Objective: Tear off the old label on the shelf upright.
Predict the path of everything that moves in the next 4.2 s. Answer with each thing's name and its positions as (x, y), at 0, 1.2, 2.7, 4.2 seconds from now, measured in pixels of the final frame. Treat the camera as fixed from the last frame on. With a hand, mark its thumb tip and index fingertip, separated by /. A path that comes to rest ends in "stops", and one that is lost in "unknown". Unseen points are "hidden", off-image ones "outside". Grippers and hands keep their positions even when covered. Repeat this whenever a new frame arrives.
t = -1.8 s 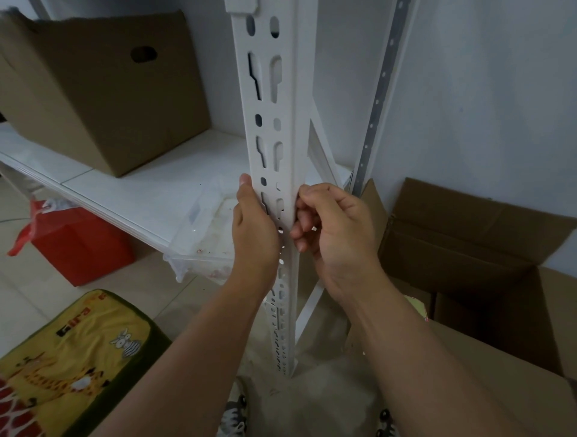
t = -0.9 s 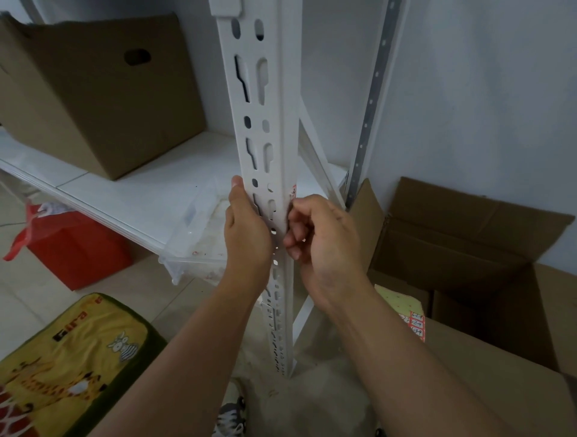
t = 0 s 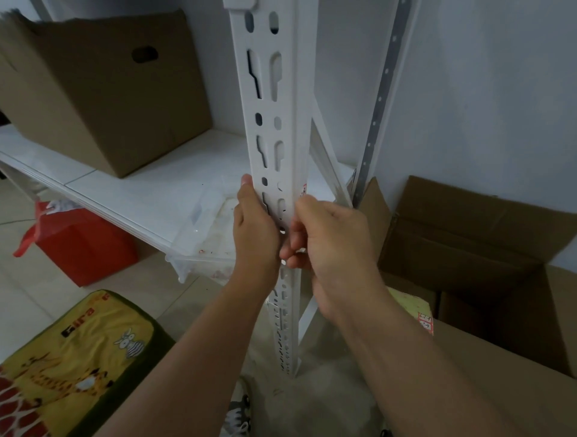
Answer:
left hand: (248, 177)/(283, 189) (295, 206)/(304, 206) (226, 195)/(239, 227) (267, 204)/(281, 207)
right hand: (293, 211)/(288, 231) (310, 217)/(303, 225) (319, 195)/(305, 208) (305, 189)/(308, 194)

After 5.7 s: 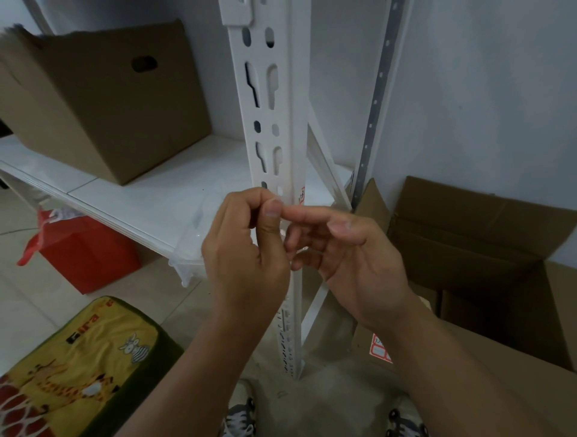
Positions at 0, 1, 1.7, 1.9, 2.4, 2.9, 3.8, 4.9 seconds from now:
left hand: (265, 198)/(274, 204) (222, 197)/(234, 226) (258, 188)/(290, 207) (255, 190)/(291, 212) (254, 194)/(291, 207) (253, 195)/(291, 211) (289, 199)/(277, 193) (215, 190)/(231, 209)
right hand: (322, 225)/(275, 208) (328, 195)/(317, 208) (301, 198)/(287, 199) (303, 191)/(288, 195) (305, 201)/(300, 186) (303, 197)/(295, 205) (325, 209)/(321, 220) (335, 201)/(323, 192)

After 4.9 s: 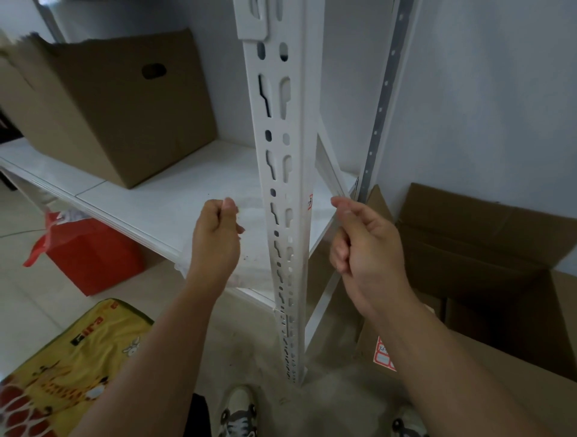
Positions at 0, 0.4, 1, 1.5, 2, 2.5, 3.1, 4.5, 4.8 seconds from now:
left hand: (223, 196)/(238, 214) (237, 211)/(235, 232) (239, 222)/(231, 246) (260, 190)/(278, 186) (315, 191)/(248, 148) (311, 195)/(246, 151) (311, 195)/(246, 150) (304, 212)/(245, 151) (292, 212)/(251, 152)
right hand: (341, 208)/(330, 199) (345, 197)/(324, 214) (351, 195)/(326, 211) (320, 202)/(303, 198) (330, 202)/(310, 216) (338, 210)/(309, 229) (338, 213)/(305, 231) (318, 207)/(311, 199) (308, 208)/(311, 201)

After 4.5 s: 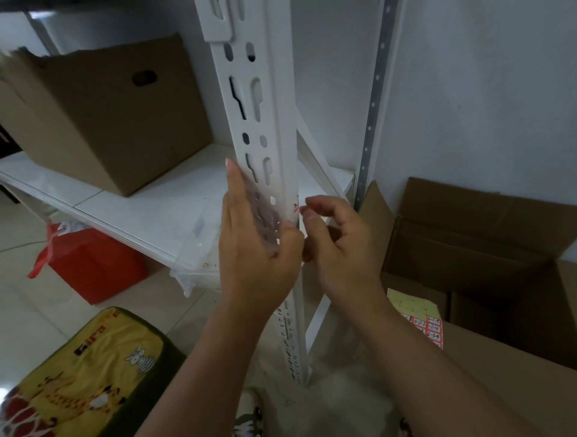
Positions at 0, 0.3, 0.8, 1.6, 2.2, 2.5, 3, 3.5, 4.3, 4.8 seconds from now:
left hand: (289, 214)/(226, 155) (276, 215)/(233, 155) (266, 215)/(236, 157) (300, 218)/(301, 211) (226, 207)/(253, 235) (202, 203)/(214, 219) (239, 224)/(234, 214) (234, 184)/(282, 202) (238, 182)/(284, 180) (237, 184)/(284, 181)
right hand: (305, 208)/(298, 200) (294, 210)/(298, 203) (280, 228)/(284, 233) (325, 227)/(301, 228) (321, 214)/(298, 238) (309, 205)/(291, 206) (300, 197)/(285, 220) (299, 193)/(282, 198) (297, 194)/(283, 194) (297, 197)/(283, 194)

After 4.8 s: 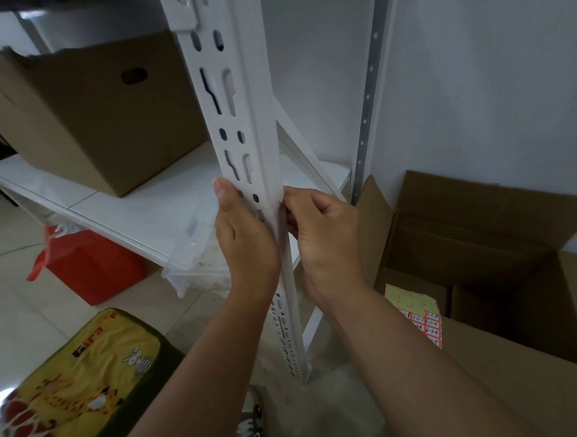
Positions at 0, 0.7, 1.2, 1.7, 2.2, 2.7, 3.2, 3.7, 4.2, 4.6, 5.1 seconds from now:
left hand: (219, 182)/(270, 178) (220, 184)/(268, 180) (218, 185)/(267, 178) (223, 185)/(270, 187) (223, 184)/(268, 183) (223, 185)/(265, 182) (224, 184)/(267, 185) (252, 198)/(224, 179) (299, 209)/(292, 204) (278, 207)/(273, 214) (206, 193)/(213, 233)
right hand: (283, 195)/(267, 191) (281, 198)/(268, 205) (277, 201)/(268, 200) (282, 203)/(280, 192) (284, 197)/(281, 202) (283, 202)/(281, 190) (287, 200)/(281, 209) (305, 205)/(290, 208) (321, 212)/(287, 217) (322, 206)/(278, 210) (295, 208)/(281, 202)

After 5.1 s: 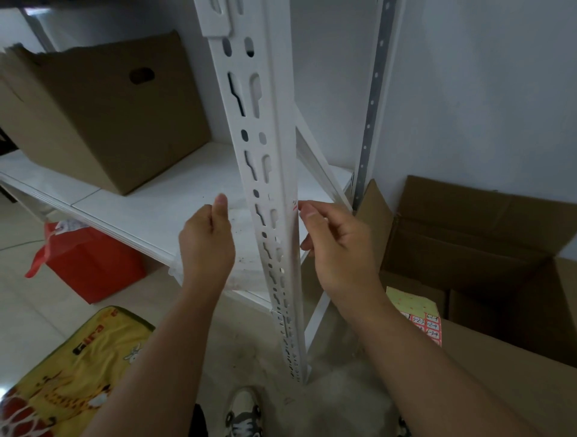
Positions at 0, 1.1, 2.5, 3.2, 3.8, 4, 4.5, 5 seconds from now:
left hand: (219, 192)/(224, 231) (227, 203)/(234, 203) (270, 201)/(276, 196) stops
right hand: (307, 209)/(293, 202) (297, 207)/(282, 208) (290, 203)/(276, 211) (288, 217)/(273, 216) (292, 207)/(274, 209) (291, 206)/(265, 206) (292, 204)/(265, 204) (292, 207)/(280, 216)

